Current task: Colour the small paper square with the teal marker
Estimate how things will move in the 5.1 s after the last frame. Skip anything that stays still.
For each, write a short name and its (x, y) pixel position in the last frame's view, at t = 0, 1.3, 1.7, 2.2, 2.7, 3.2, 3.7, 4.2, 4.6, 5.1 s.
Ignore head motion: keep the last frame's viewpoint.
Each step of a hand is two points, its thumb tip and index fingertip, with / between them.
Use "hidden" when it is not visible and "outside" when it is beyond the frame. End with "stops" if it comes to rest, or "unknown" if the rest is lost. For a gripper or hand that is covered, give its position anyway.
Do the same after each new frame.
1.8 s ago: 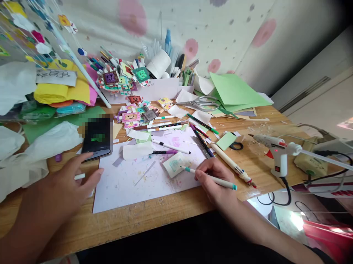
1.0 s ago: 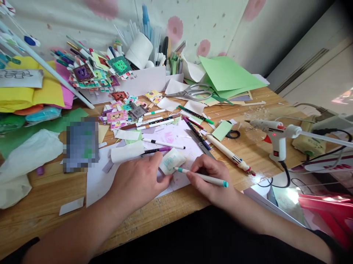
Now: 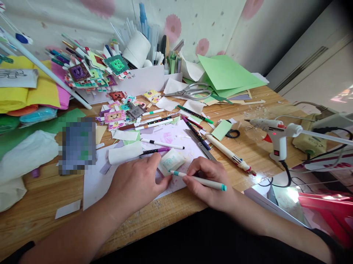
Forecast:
white marker with teal ends: (199, 180) (190, 176) (197, 179) (199, 178) (208, 172) (207, 163) (197, 161) (198, 162) stops
small pale green paper square: (172, 161) (171, 162) (171, 162) (171, 161) (171, 162) (166, 167) (164, 168) stops
left hand: (166, 171)/(161, 160) (168, 173)/(159, 165) (167, 173)/(160, 162) (166, 173)/(160, 162) (165, 173)/(160, 162) (157, 176)/(157, 162) (162, 176)/(161, 160) stops
right hand: (184, 176)/(192, 181) (177, 176)/(183, 178) (182, 176)/(188, 180) (186, 174)/(193, 180) (193, 166)/(200, 173) (194, 160)/(196, 163) (184, 160)/(191, 163) (186, 162)/(192, 165) (188, 165)/(194, 169) (187, 160)/(194, 165)

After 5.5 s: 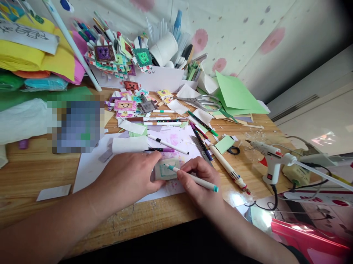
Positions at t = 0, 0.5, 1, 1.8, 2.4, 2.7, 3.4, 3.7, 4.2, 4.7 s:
white marker with teal ends: (191, 177) (189, 178) (184, 181) (200, 177) (202, 176) (202, 175) (205, 176) stops
right hand: (179, 171)/(185, 178) (177, 172)/(182, 179) (171, 177)/(175, 181) (187, 168)/(191, 177) (191, 169)/(194, 177) (191, 168)/(194, 175) (194, 169)/(198, 177) stops

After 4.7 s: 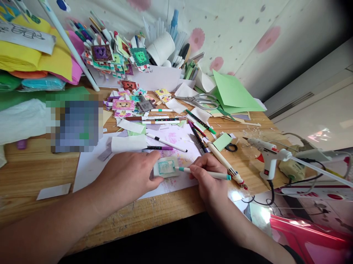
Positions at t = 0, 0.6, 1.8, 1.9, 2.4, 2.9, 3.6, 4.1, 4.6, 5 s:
white marker with teal ends: (203, 172) (200, 171) (196, 168) (198, 171) (196, 168) (198, 172) (196, 175) (188, 171) (184, 172) (191, 171)
right hand: (191, 165)/(196, 173) (188, 163)/(193, 171) (186, 164)/(191, 171) (186, 164)/(192, 171) (186, 163)/(191, 170) (186, 166)/(192, 171) (184, 168)/(190, 175) (177, 167)/(183, 173) (172, 169)/(179, 174) (179, 166)/(185, 172)

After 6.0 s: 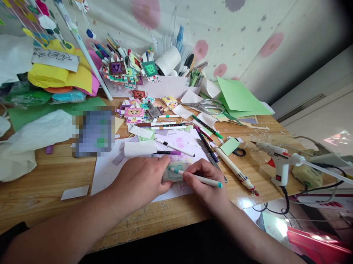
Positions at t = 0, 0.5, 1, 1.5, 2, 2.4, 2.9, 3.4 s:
white marker with teal ends: (196, 177) (199, 181) (200, 180) (202, 183) (204, 184) (211, 182) (208, 180) (209, 179)
right hand: (184, 174)/(190, 179) (187, 175)/(193, 181) (189, 176)/(195, 182) (192, 176)/(198, 184) (193, 178)/(198, 186) (198, 174)/(203, 184) (197, 174)/(203, 182) (198, 172)/(204, 180)

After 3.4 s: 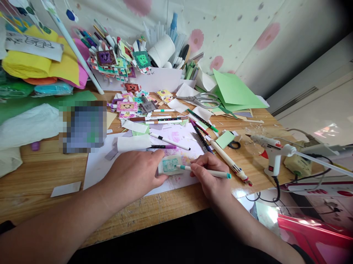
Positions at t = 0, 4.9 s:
left hand: (164, 173)/(160, 159) (79, 109)/(91, 105)
right hand: (192, 165)/(198, 173) (195, 158)/(197, 166)

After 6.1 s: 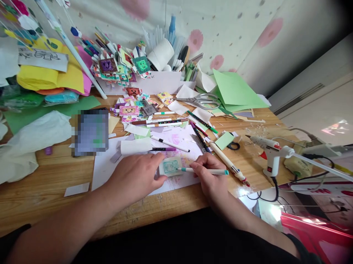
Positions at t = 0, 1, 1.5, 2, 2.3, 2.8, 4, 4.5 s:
white marker with teal ends: (202, 170) (204, 171) (206, 170) (214, 206) (208, 222) (205, 243) (225, 181) (200, 166)
white marker cap: hidden hidden hidden (152, 197) (158, 213) (152, 223) hidden hidden
left hand: (164, 176)/(162, 160) (163, 178)/(163, 162) (148, 162)/(157, 157) (161, 200)/(167, 170) (169, 215)/(176, 186) (166, 226)/(162, 228) (153, 201)/(153, 204) (164, 174)/(164, 159)
right hand: (192, 163)/(198, 172) (192, 163)/(196, 173) (194, 165)/(196, 161) (215, 201)/(211, 201) (202, 222)/(203, 218) (201, 256)/(197, 242) (208, 175)/(211, 180) (187, 162)/(193, 168)

